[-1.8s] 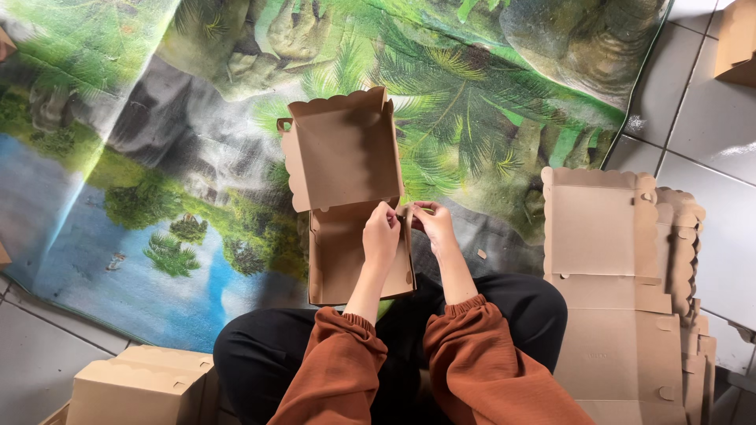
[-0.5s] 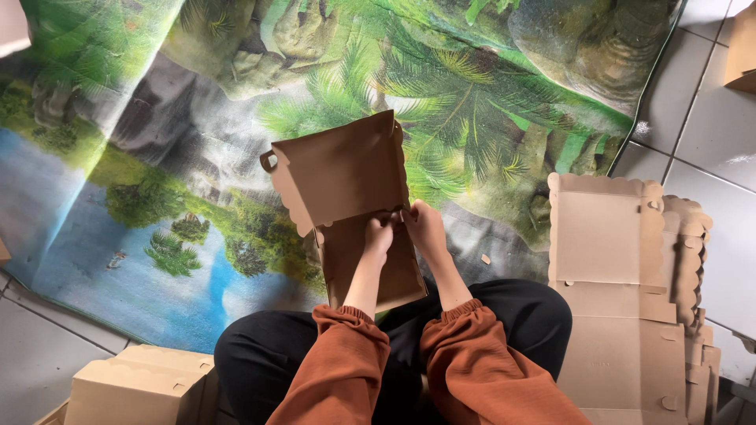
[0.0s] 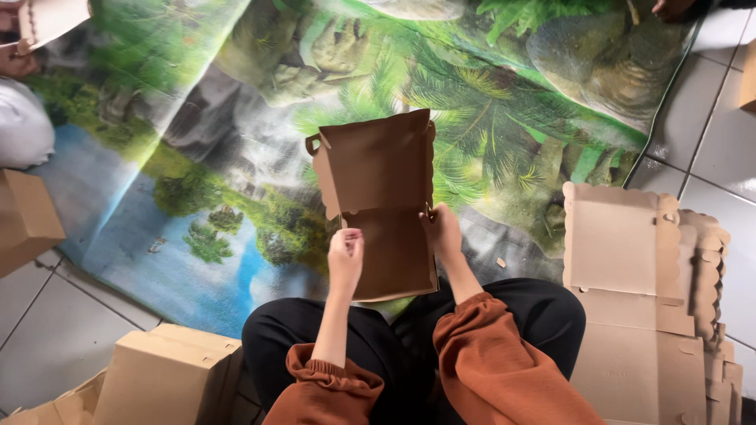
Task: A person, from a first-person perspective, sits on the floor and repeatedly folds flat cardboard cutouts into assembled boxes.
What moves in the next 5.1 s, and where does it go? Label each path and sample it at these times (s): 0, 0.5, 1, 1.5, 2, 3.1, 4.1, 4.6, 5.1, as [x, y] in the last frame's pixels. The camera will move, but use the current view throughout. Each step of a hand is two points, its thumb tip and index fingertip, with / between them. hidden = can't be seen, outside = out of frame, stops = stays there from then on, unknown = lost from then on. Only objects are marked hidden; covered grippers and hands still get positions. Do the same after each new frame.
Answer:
brown cardboard box with scalloped lid: [380, 207] [378, 205] [378, 201] [386, 200] [395, 206] [401, 249] [421, 269] [426, 269] [430, 272]
left hand: [358, 240]/[358, 233] [353, 260]/[335, 252] [353, 286]/[351, 278] [361, 286]/[356, 269] [365, 284]/[358, 264] [349, 281]/[336, 272] [389, 309]/[391, 304] [402, 306]/[398, 312] [408, 314]/[405, 321]
right hand: [422, 215]/[431, 216] [430, 251]/[438, 243] [422, 272]/[439, 256] [446, 208]/[463, 185] [427, 160]/[461, 125] [462, 257]/[460, 224] [422, 308]/[423, 309] [423, 311]/[427, 311] [415, 317]/[418, 319]

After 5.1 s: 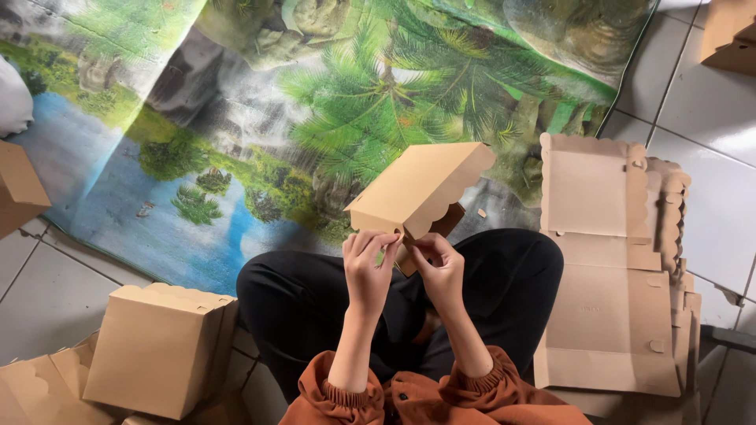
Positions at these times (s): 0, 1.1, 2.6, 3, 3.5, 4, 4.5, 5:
brown cardboard box with scalloped lid: [418, 198] [413, 198] [408, 197] [406, 196] [406, 197] [396, 195] [374, 193] [352, 196]
left hand: [399, 236]/[396, 241] [398, 240]/[400, 244] [397, 238]/[400, 238] [397, 235]/[401, 239] [396, 228]/[401, 235] [358, 219]/[363, 224] [306, 178]/[323, 182] [395, 235]/[380, 219]
right hand: [406, 244]/[409, 246] [400, 243]/[409, 253] [402, 240]/[419, 225] [400, 240]/[413, 228] [398, 238]/[406, 238] [432, 226]/[464, 208] [422, 207]/[426, 179] [389, 230]/[392, 203]

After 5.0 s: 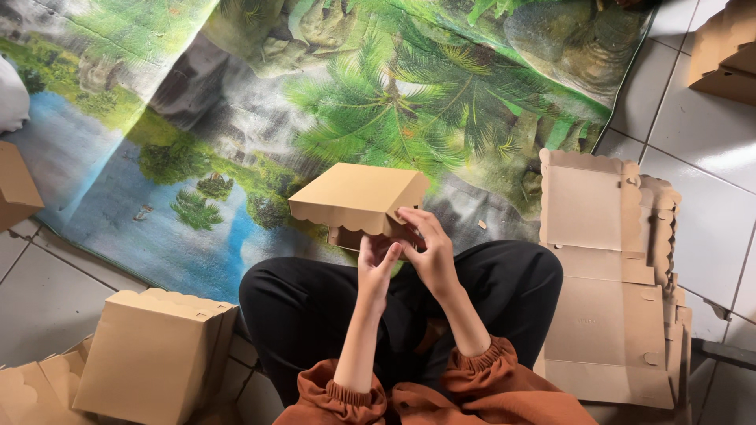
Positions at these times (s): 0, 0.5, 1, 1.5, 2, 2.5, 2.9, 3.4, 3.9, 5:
brown cardboard box with scalloped lid: [360, 204] [366, 211] [366, 212] [368, 210] [371, 210] stops
left hand: [402, 244]/[387, 227] [389, 239]/[380, 241] [393, 236]/[388, 236] [398, 238]/[393, 238] [399, 240]/[397, 242] [403, 236]/[399, 240] stops
right hand: [398, 238]/[401, 212] [404, 230]/[400, 223] [407, 229]/[407, 228] [409, 231]/[410, 228] [414, 230]/[414, 229] [414, 231]/[414, 229] [417, 231]/[417, 229] [416, 232]/[419, 228] [413, 233]/[416, 232] [416, 238]/[415, 237]

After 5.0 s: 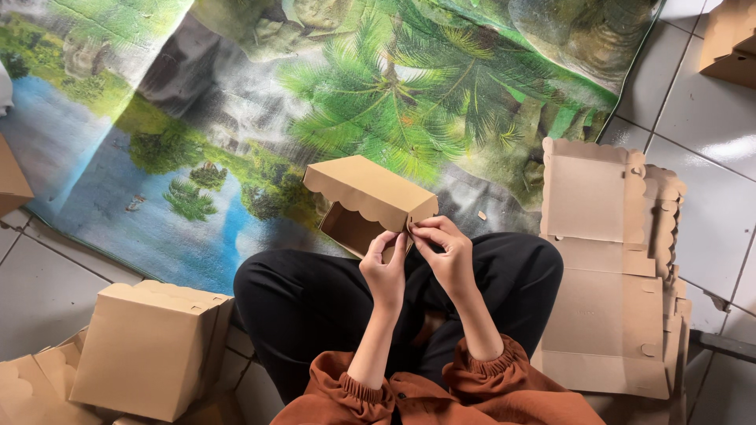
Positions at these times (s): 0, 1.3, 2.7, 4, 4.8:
brown cardboard box with scalloped lid: [370, 203] [374, 200] [383, 201] [378, 187] [376, 173]
left hand: [403, 235]/[400, 235] [404, 245]/[398, 251] [345, 215]/[325, 205] [357, 220]/[328, 190] [332, 204]/[328, 180]
right hand: [412, 233]/[411, 232] [407, 236]/[403, 241] [396, 263]/[412, 218] [399, 241]/[407, 192] [414, 221]/[409, 177]

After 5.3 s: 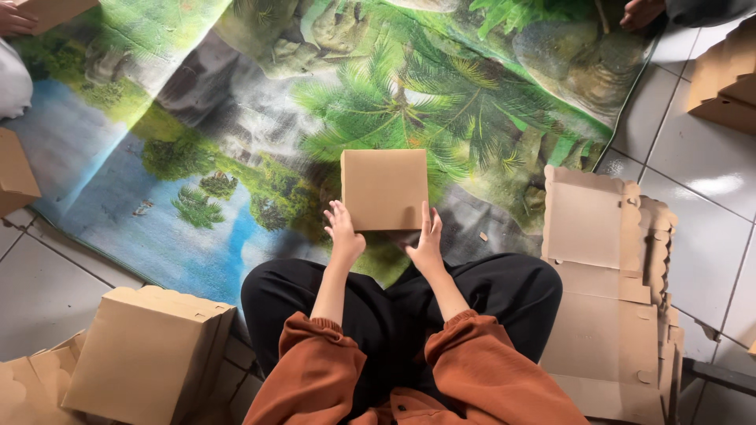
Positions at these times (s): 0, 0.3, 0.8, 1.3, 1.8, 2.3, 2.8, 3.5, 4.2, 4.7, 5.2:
brown cardboard box with scalloped lid: [384, 189] [388, 186] [389, 199] [367, 194] [130, 319] [122, 359] [125, 360] [119, 366] [135, 311] stops
left hand: [355, 241]/[337, 201] [347, 216]/[347, 213] [373, 225]/[350, 230] [360, 236]/[315, 210] [92, 404]/[93, 408] outside [145, 414]/outside [157, 420]/[90, 423] [259, 336]/[263, 325] [590, 402]/[605, 395] [540, 396]/[533, 388]
right hand: [404, 248]/[426, 201] [416, 227]/[439, 216] [437, 219]/[439, 226] [458, 223]/[442, 224] [451, 224]/[438, 225] [449, 223]/[436, 225] [448, 223]/[435, 225] [448, 223]/[435, 224] [434, 254]/[428, 247] [611, 377]/[607, 363] [573, 419]/[569, 419]

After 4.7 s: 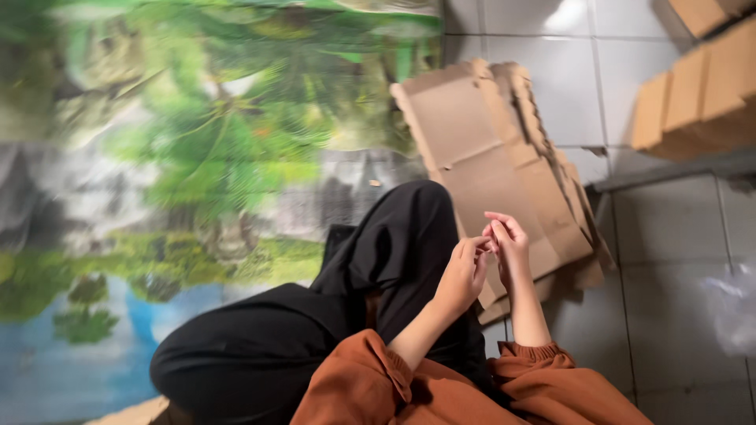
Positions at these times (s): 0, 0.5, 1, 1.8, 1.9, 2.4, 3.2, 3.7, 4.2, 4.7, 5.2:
flat brown cardboard cutout: [487, 183] [487, 183] [482, 150] [485, 175] [468, 179] [365, 221] [209, 183] [195, 146] [198, 149] stops
left hand: [482, 255]/[486, 242] [476, 271]/[470, 268] [497, 276]/[503, 260] [424, 197]/[410, 181] [404, 192]/[395, 179] [291, 226]/[288, 216] [159, 225]/[149, 207] [188, 210]/[162, 209] [295, 224]/[291, 199] [287, 223]/[288, 198] [304, 214]/[302, 187]
right hand: [494, 223]/[487, 214] [509, 269]/[510, 270] [504, 247]/[515, 251] [563, 260]/[531, 233] [597, 252]/[539, 206] [481, 194]/[482, 175] [309, 155]/[313, 134] [303, 127]/[304, 115] [320, 171]/[320, 155] [309, 216]/[301, 200] [322, 199]/[300, 183]

